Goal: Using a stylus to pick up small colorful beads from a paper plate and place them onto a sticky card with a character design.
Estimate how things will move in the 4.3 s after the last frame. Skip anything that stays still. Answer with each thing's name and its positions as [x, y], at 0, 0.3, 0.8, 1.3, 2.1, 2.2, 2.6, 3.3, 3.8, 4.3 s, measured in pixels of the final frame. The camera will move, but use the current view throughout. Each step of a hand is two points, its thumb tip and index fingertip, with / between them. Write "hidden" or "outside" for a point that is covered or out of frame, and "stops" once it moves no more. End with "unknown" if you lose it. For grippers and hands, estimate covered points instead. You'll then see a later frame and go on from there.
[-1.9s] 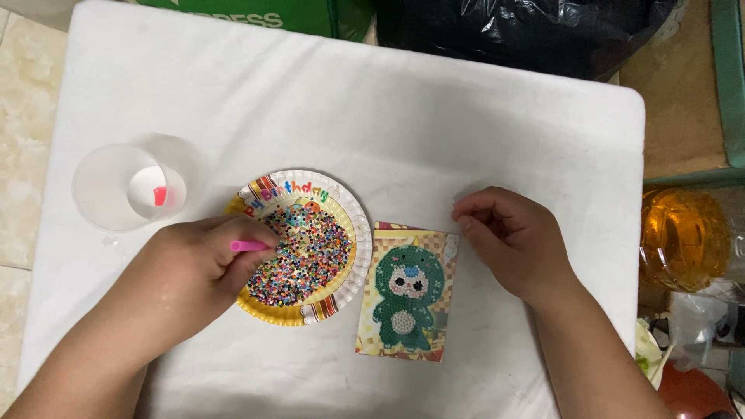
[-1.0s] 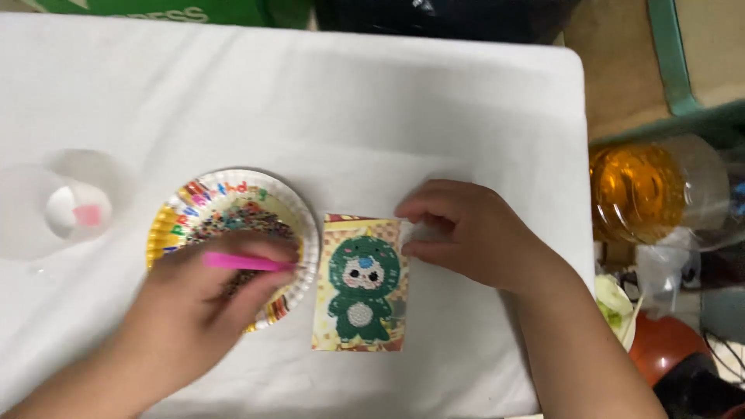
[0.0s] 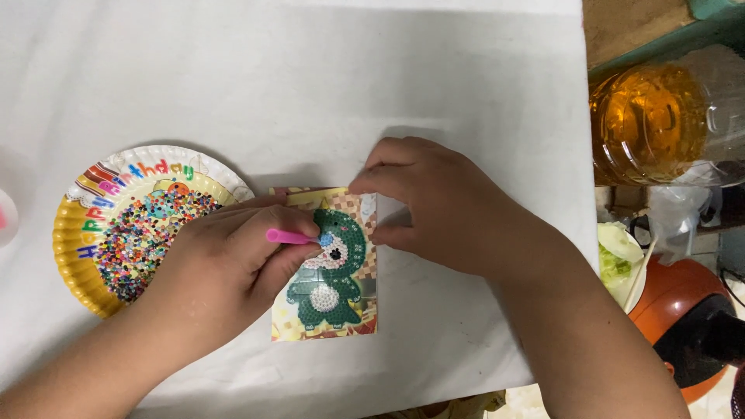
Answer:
pink stylus pen: [292, 237] [294, 239] [220, 222] outside [28, 266] [34, 263] [38, 254] [226, 255] [292, 238] [297, 236]
left hand: [315, 248]/[304, 240] [316, 248]/[304, 237] [270, 233]/[267, 216] [49, 269]/[67, 257] [70, 255]/[81, 248] [73, 254]/[85, 246] [81, 248]/[87, 241] [253, 263]/[253, 251] [312, 245]/[305, 239] [315, 245]/[307, 240]

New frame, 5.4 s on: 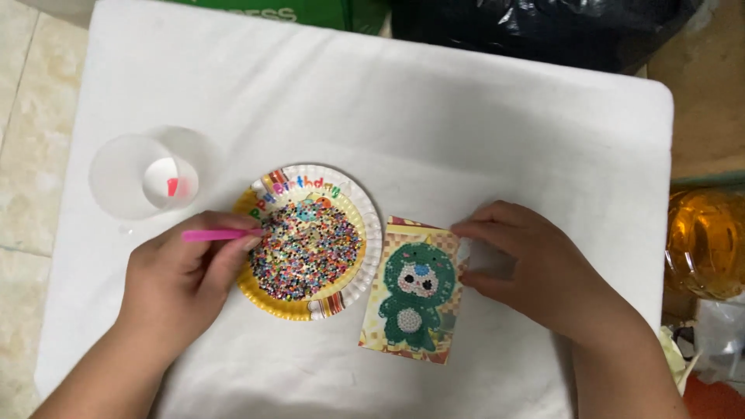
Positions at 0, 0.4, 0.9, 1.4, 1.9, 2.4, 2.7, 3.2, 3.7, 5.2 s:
pink stylus pen: [221, 235] [228, 226] [216, 224] [421, 262] [421, 260] [423, 260] [399, 257] [204, 214] [211, 215] [227, 238]
left hand: [246, 239]/[250, 230] [254, 232]/[258, 228] [251, 231]/[254, 227] [433, 273]/[428, 260] [433, 271]/[427, 258] [435, 270]/[426, 260] [412, 267]/[417, 258] [235, 221]/[242, 216] [241, 223]/[241, 217] [256, 247]/[252, 247]

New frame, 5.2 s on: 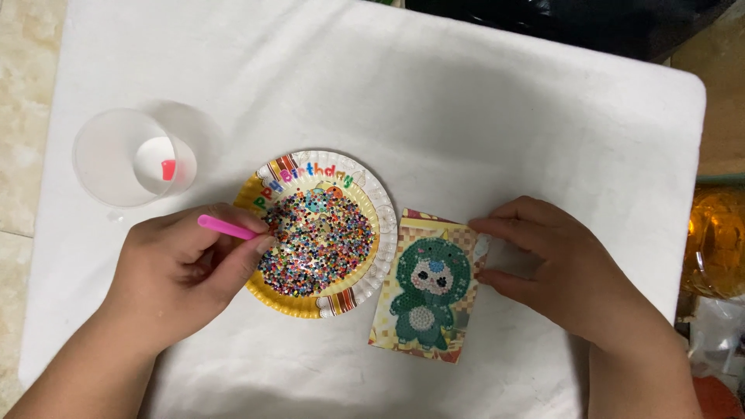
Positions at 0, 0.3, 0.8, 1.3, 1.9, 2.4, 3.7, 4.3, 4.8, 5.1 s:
pink stylus pen: [232, 229] [236, 235] [261, 247] [345, 258] [343, 246] [354, 247] [448, 269] [448, 269] [291, 208] [319, 206]
left hand: [264, 240]/[260, 240] [269, 247]/[270, 240] [292, 258]/[297, 245] [365, 265]/[369, 255] [364, 256]/[369, 248] [371, 256]/[371, 248] [461, 277]/[453, 268] [459, 276]/[451, 267] [331, 230]/[337, 219] [333, 221]/[347, 234]

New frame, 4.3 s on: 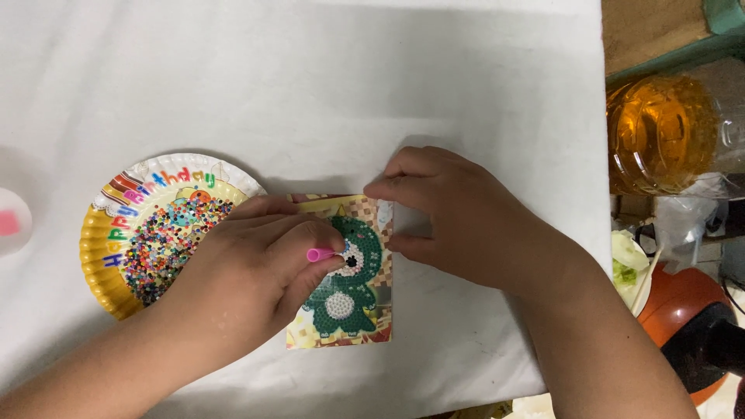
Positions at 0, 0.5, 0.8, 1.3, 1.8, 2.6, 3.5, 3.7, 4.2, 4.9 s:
pink stylus pen: [324, 254] [85, 241] [154, 224] [100, 216] [194, 263] [164, 220] [191, 245] [180, 241] [195, 245] [309, 255]
left hand: [339, 258]/[328, 251] [155, 252]/[165, 236] [175, 236]/[204, 245] [139, 227]/[168, 219] [218, 270]/[221, 261] [188, 231]/[199, 228] [219, 251]/[222, 246] [214, 248]/[217, 243] [220, 252]/[223, 246] [331, 262]/[329, 254]

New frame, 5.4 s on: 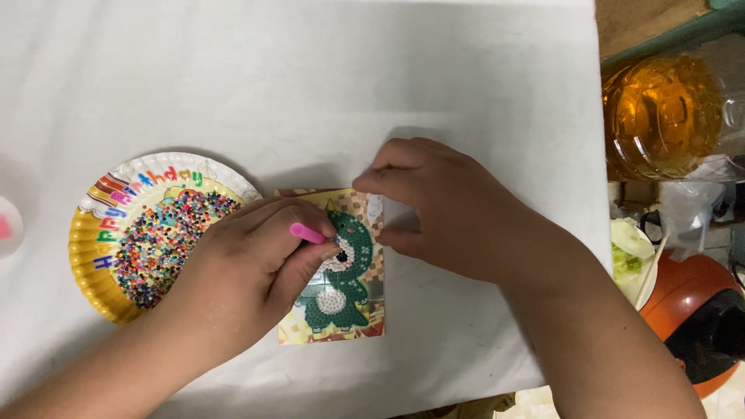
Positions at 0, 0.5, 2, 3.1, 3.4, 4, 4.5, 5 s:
pink stylus pen: [310, 234] [310, 235] [149, 250] [107, 232] [128, 240] [143, 266] [141, 270] [100, 264]
left hand: [330, 246]/[325, 238] [330, 245]/[325, 239] [173, 270]/[196, 274] [136, 244]/[147, 249] [168, 263]/[171, 261] [172, 275]/[169, 276] [173, 278]/[174, 277] [162, 274]/[164, 267]

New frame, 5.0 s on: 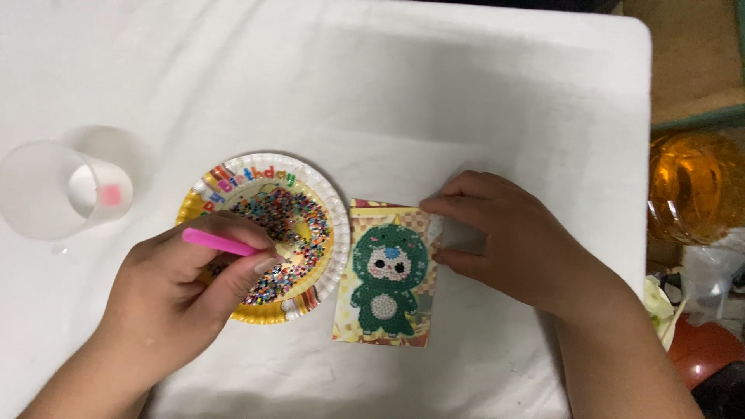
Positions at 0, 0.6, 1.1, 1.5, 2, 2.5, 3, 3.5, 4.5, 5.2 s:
pink stylus pen: [223, 243] [392, 243] [394, 247] [397, 249] [208, 252] [246, 269] [222, 258] [194, 228] [230, 271] [377, 260]
left hand: [269, 260]/[270, 254] [409, 257]/[402, 249] [412, 257]/[401, 249] [411, 258]/[404, 251] [252, 262]/[257, 253] [274, 272]/[268, 271] [251, 277]/[260, 277] [219, 242]/[234, 249] [254, 278]/[247, 279] [399, 270]/[394, 262]

